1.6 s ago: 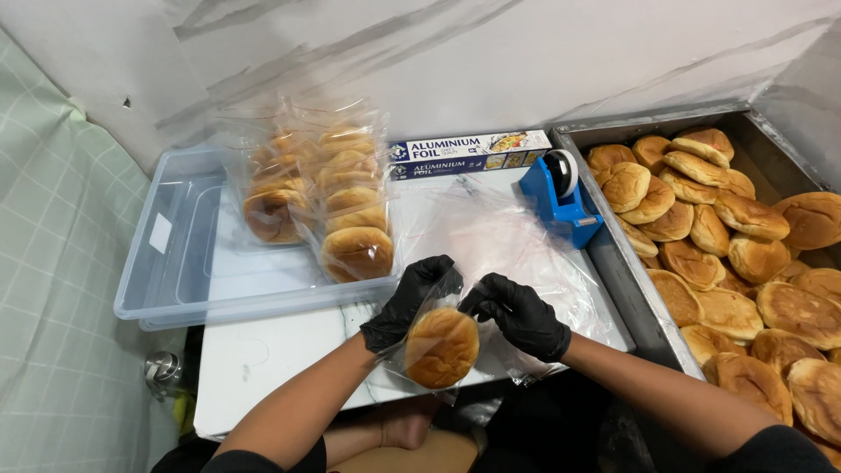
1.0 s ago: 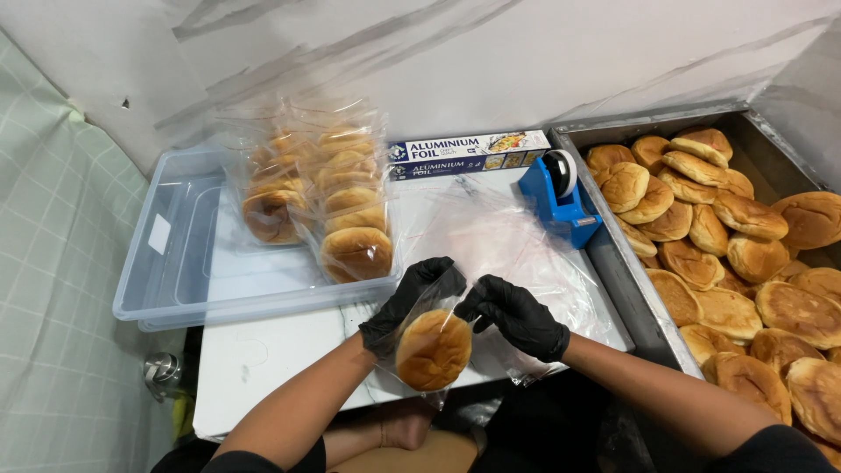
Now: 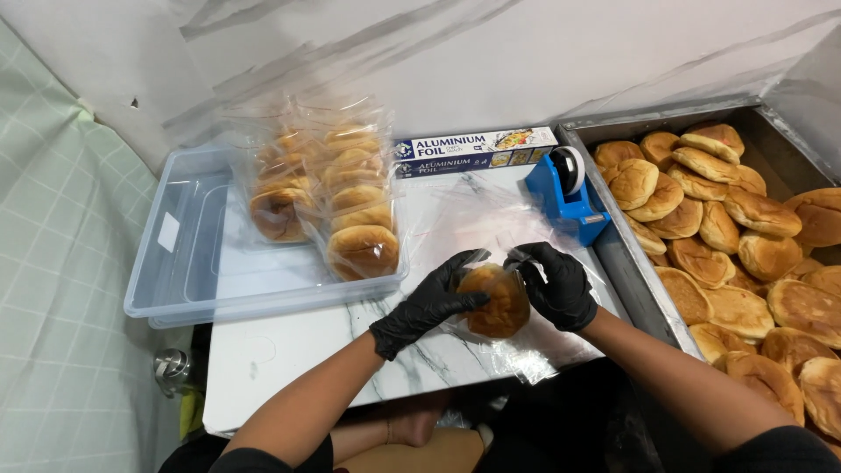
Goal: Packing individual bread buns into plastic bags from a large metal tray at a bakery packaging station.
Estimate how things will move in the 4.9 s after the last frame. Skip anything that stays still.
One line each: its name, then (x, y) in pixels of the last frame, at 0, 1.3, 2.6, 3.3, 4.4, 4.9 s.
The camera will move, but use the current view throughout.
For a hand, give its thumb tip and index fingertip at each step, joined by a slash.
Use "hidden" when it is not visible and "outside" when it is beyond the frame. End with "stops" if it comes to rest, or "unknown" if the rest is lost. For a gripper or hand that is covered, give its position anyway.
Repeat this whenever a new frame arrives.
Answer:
bun in a clear plastic bag: (493, 301) (484, 261) (480, 270) (481, 271) (483, 260) (489, 261)
left hand: (493, 301)/(488, 249) (476, 274)/(455, 228) (445, 241)/(466, 231) (446, 240)/(464, 225) (489, 274)/(481, 256) (461, 244)/(467, 240)
right hand: (516, 258)/(511, 250) (482, 293)/(483, 253) (478, 295)/(478, 265) (481, 293)/(480, 265) (509, 253)/(501, 235) (532, 232)/(528, 228)

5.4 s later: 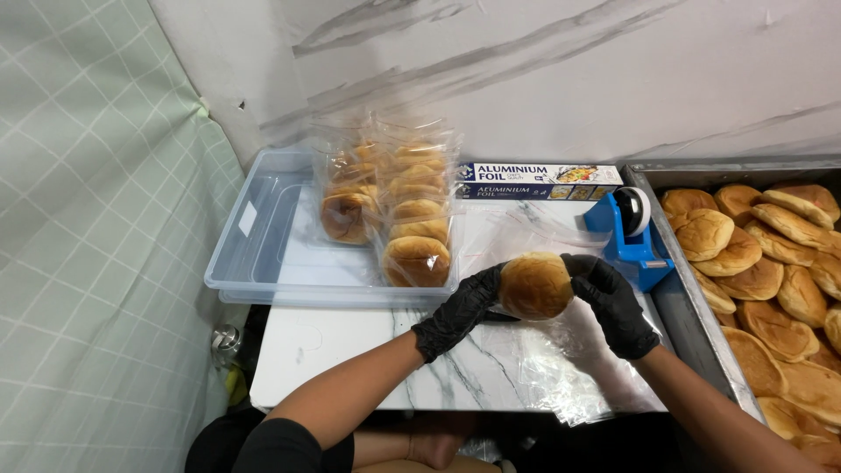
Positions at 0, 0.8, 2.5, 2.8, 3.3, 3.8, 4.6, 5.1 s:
bun in a clear plastic bag: (535, 286) (538, 293) (534, 298) (524, 303) (522, 303) (520, 302) stops
right hand: (567, 270)/(566, 251) (558, 285)/(565, 258) (567, 298)/(569, 282) (557, 310)/(556, 286) (552, 314)/(556, 299) (553, 311)/(555, 298) (551, 315)/(548, 291) (549, 316)/(545, 286)

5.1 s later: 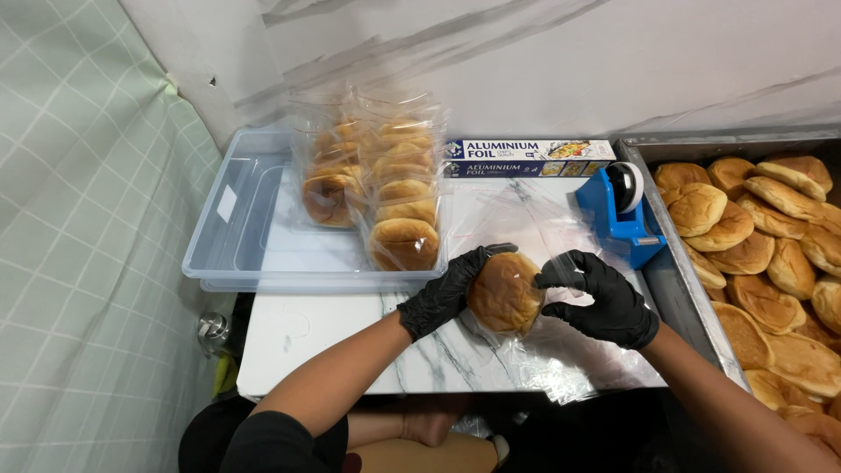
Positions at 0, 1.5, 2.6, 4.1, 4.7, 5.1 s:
bun in a clear plastic bag: (506, 292) (508, 282) (516, 292) (520, 299) stops
right hand: (541, 306)/(536, 276) (533, 303)/(530, 284) (566, 277)/(563, 259) (552, 250)/(544, 275) (550, 255)/(543, 273) (548, 258)/(541, 271)

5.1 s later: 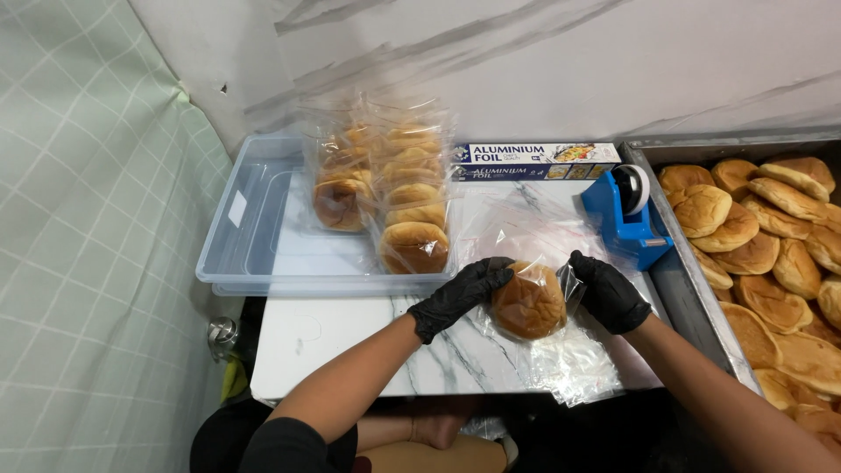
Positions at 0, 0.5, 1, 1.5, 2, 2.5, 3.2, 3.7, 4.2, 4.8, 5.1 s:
bun in a clear plastic bag: (528, 300) (528, 300) (535, 289) (530, 284) (529, 280) (589, 238) (525, 258) (524, 270) (524, 268) (534, 273) (554, 251)
left hand: (519, 272)/(520, 265) (518, 272)/(521, 264) (507, 253)/(517, 248) (502, 247)/(513, 241) (502, 252)/(510, 238) (511, 281)/(506, 245) (533, 286)/(523, 241) (535, 279)/(528, 247) (533, 276)/(526, 245) (531, 282)/(524, 242) (517, 273)/(511, 261)
right hand: (556, 256)/(549, 268) (551, 262)/(545, 268) (547, 267)/(542, 266) (550, 272)/(544, 265) (537, 275)/(532, 263) (594, 238)/(611, 231) (512, 324)/(513, 276) (564, 269)/(574, 224) (577, 250)/(575, 246) (548, 274)/(551, 255) (562, 252)/(568, 242)

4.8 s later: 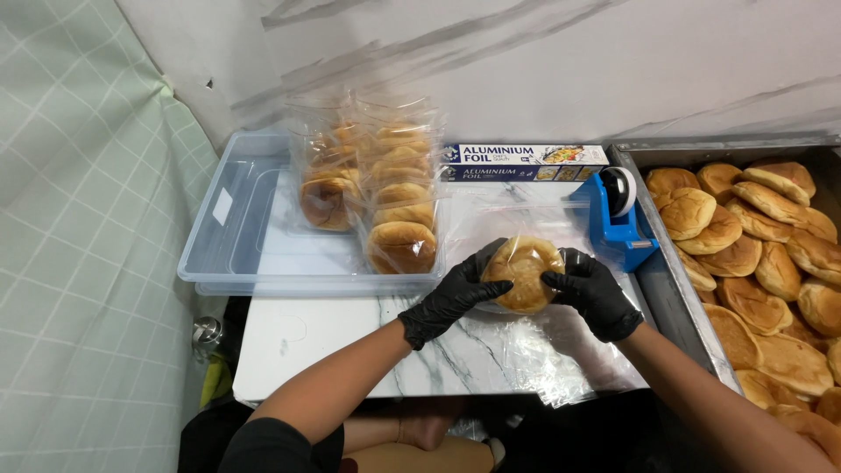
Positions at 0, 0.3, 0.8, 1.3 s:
bun in a clear plastic bag: (523, 273) (543, 250) (536, 264) (529, 288)
left hand: (520, 281)/(513, 242) (506, 273)/(501, 261) (524, 284)/(518, 259) (517, 308)/(521, 288)
right hand: (537, 274)/(540, 254) (551, 252)/(557, 242) (550, 258)/(551, 244) (583, 235)/(534, 251)

